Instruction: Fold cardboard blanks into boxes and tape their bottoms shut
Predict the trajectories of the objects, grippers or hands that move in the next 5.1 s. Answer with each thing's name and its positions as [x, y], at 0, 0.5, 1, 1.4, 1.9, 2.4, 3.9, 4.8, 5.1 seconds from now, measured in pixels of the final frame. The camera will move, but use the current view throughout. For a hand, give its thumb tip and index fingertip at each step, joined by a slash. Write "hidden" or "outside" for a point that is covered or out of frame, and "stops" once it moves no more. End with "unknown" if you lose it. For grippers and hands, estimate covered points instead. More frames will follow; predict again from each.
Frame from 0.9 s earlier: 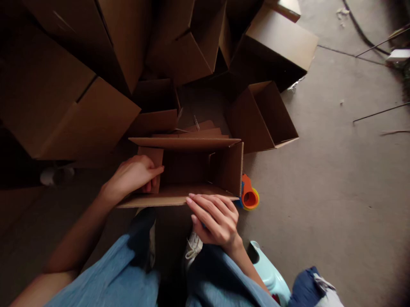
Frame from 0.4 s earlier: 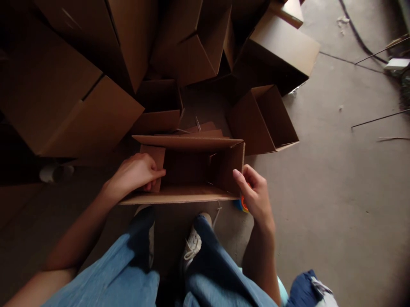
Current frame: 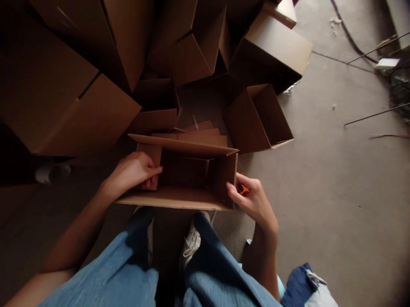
left hand: [164, 169]/[151, 183] [163, 169]/[152, 183] [166, 170]/[153, 185] [169, 169]/[156, 183] [167, 204]/[153, 197] [157, 203]/[156, 201] [171, 179]/[158, 181] [175, 167]/[175, 169] [177, 167]/[173, 170]
right hand: [227, 184]/[241, 196] [224, 181]/[239, 192] [200, 179]/[218, 188] [200, 174]/[212, 184] [201, 176]/[211, 187] [195, 197]/[214, 198] [193, 188]/[202, 180] [185, 169]/[189, 175] [187, 171]/[193, 178]

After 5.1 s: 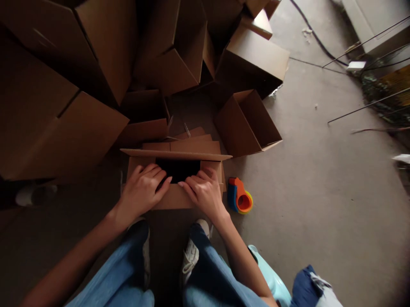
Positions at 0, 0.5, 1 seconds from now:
left hand: [169, 178]/[165, 181] [170, 171]/[168, 175] [142, 171]/[114, 143]
right hand: [179, 182]/[186, 188] [178, 180]/[179, 177] [179, 179]/[178, 173]

